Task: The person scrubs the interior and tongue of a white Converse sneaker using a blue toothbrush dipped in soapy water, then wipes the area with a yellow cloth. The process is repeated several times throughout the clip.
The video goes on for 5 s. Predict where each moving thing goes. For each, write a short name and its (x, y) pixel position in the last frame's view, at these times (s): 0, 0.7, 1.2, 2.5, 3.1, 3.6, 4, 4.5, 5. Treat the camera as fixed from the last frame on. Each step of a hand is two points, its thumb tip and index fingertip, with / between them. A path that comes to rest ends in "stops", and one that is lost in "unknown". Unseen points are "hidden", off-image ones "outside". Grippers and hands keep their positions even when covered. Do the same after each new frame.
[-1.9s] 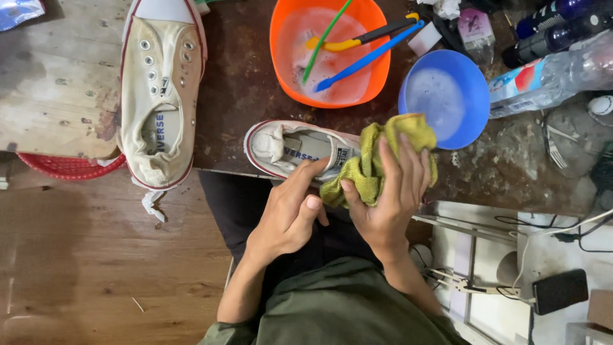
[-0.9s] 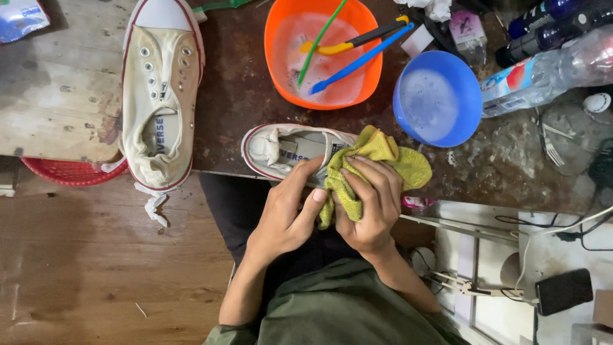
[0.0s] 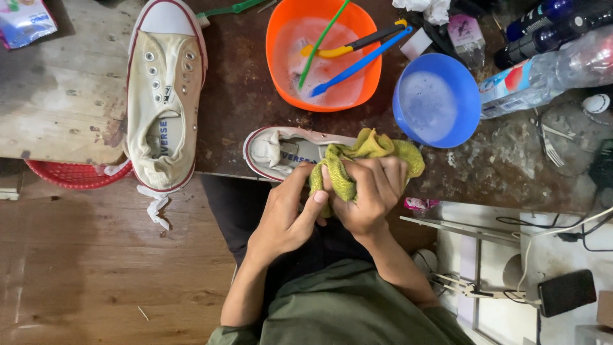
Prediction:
white Converse sneaker: (318, 151) (322, 152) (327, 157) (330, 163) (325, 151) (324, 155) (332, 163) (326, 162) (335, 167)
yellow cloth: (364, 158) (364, 159) (369, 170) (488, 188) (374, 154) (367, 163) (465, 186) (473, 160) (476, 160)
left hand: (322, 191)/(331, 177) (323, 190)/(330, 162) (324, 193)/(333, 168) (333, 190)/(329, 173) (296, 203)/(331, 167) (305, 199)/(329, 171) (325, 189)/(330, 168) (334, 191)/(325, 166) (344, 202)/(337, 171)
right hand: (330, 163)/(337, 166) (328, 179)/(344, 161) (341, 178)/(354, 185) (495, 202)/(534, 197) (332, 186)/(345, 162) (349, 182)/(354, 173) (474, 189)/(511, 195) (464, 147)/(489, 129) (441, 161)/(444, 154)

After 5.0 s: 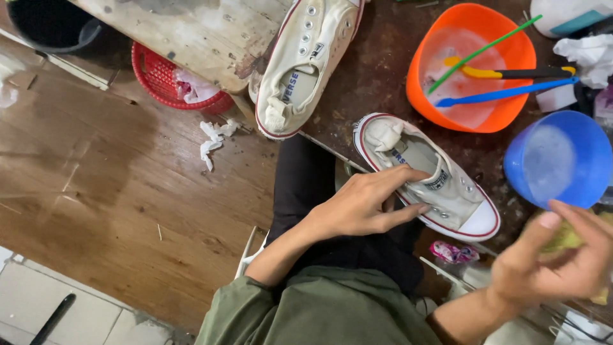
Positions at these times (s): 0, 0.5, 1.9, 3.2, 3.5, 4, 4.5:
white Converse sneaker: (427, 176) (429, 167) (422, 159) (410, 148) stops
blue toothbrush: (506, 93) (506, 93) (506, 93) (531, 77) (533, 87) (533, 101) (579, 165)
left hand: (423, 213)/(425, 181) (418, 200)/(426, 178) (424, 191)/(420, 171) (412, 179)/(409, 159) (410, 177)/(407, 158) stops
right hand: (558, 214)/(557, 208) (446, 195)/(462, 173) (438, 188)/(467, 163) (545, 70)/(602, 28) (555, 85)/(561, 63) (575, 101)/(570, 98) outside

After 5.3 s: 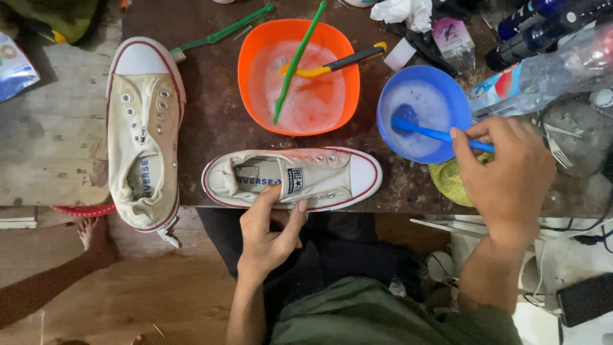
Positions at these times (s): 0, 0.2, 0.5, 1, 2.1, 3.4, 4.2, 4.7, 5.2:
blue toothbrush: (444, 136) (461, 135) (461, 147) (464, 153) (359, 186) (327, 206) (334, 199) (346, 198) (342, 199)
left hand: (301, 204)/(295, 189) (301, 203)/(295, 188) (301, 203)/(295, 189) (302, 205)/(293, 190) (304, 209)/(294, 190) (307, 211)/(293, 186) stops
right hand: (458, 130)/(471, 142) (478, 132)/(491, 144) (476, 142)/(488, 151) (482, 147)/(489, 158) (380, 179)/(385, 186) (345, 192)/(354, 201) (353, 179)/(365, 188) (372, 172)/(385, 190) (365, 170)/(377, 190)

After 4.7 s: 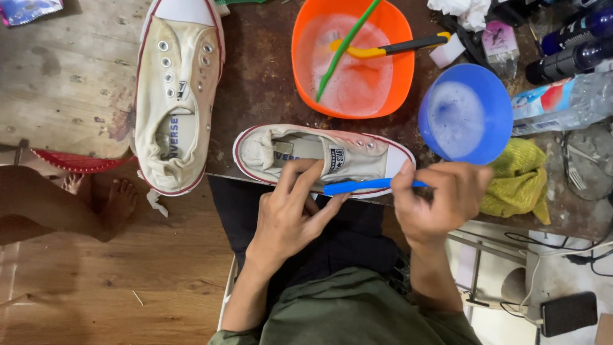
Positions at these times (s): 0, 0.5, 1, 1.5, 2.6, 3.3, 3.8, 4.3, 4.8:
blue toothbrush: (377, 184) (377, 185) (400, 186) (412, 186) (417, 186) (422, 184) (422, 184) (396, 188) (406, 181)
right hand: (409, 161)/(418, 181) (402, 158)/(408, 181) (432, 160)/(431, 189) (435, 161)/(436, 187) (431, 160)/(433, 186) (436, 157)/(436, 185) (439, 163)/(439, 185) (415, 166)/(412, 190) (431, 157)/(431, 184)

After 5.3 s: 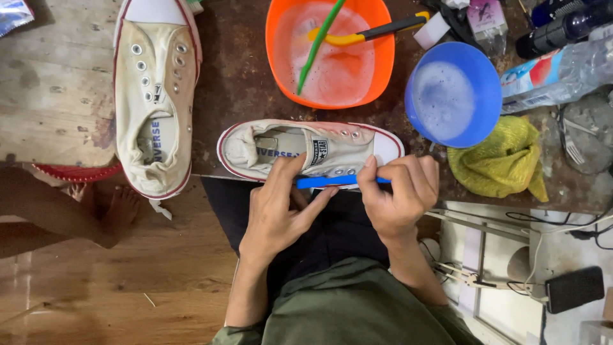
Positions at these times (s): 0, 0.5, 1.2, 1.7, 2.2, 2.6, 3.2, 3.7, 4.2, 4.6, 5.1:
blue toothbrush: (347, 179) (378, 170) (490, 131) (494, 85) (494, 85) (494, 85) (490, 82) (489, 85) (511, 96) (496, 116) (442, 135)
blue plastic bowl: (453, 94) (453, 94) (453, 94) (454, 95) (459, 75) stops
left hand: (330, 190)/(309, 157) (330, 190)/(309, 159) (332, 189)/(310, 161) (330, 188)/(307, 164) (329, 188)/(306, 162) (329, 188)/(306, 164) (328, 185)/(308, 165) (330, 185)/(308, 174) (329, 187)/(304, 173) (329, 190)/(308, 171) (332, 190)/(307, 168)
right hand: (378, 153)/(378, 182) (414, 142)/(413, 170) (523, 108)/(521, 139) (401, 127)/(476, 68) (412, 105)/(462, 58) (421, 113)/(484, 60) (467, 90)/(502, 72) (477, 91)/(496, 91) (496, 99)/(511, 108) (493, 114)/(503, 131) (451, 140)/(455, 149)

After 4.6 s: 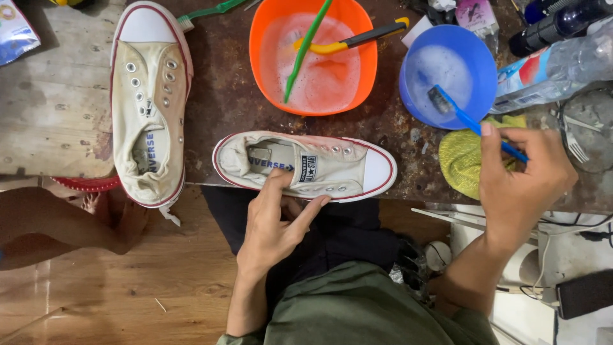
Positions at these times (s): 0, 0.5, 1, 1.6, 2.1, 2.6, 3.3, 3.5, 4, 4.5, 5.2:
blue toothbrush: (479, 127) (425, 147) (368, 169) (346, 169) (333, 170) (366, 172) (365, 172) (373, 176) (379, 179) (386, 177) (364, 182)
right hand: (487, 119)/(498, 136) (444, 147)/(450, 155) (390, 170)/(396, 168) (364, 167)/(370, 165) (354, 169)/(360, 166) (383, 169)/(392, 166) (391, 171)/(397, 169) (392, 175)/(406, 172) (397, 174)/(407, 171) (408, 170)/(417, 169) (383, 180)/(386, 176)

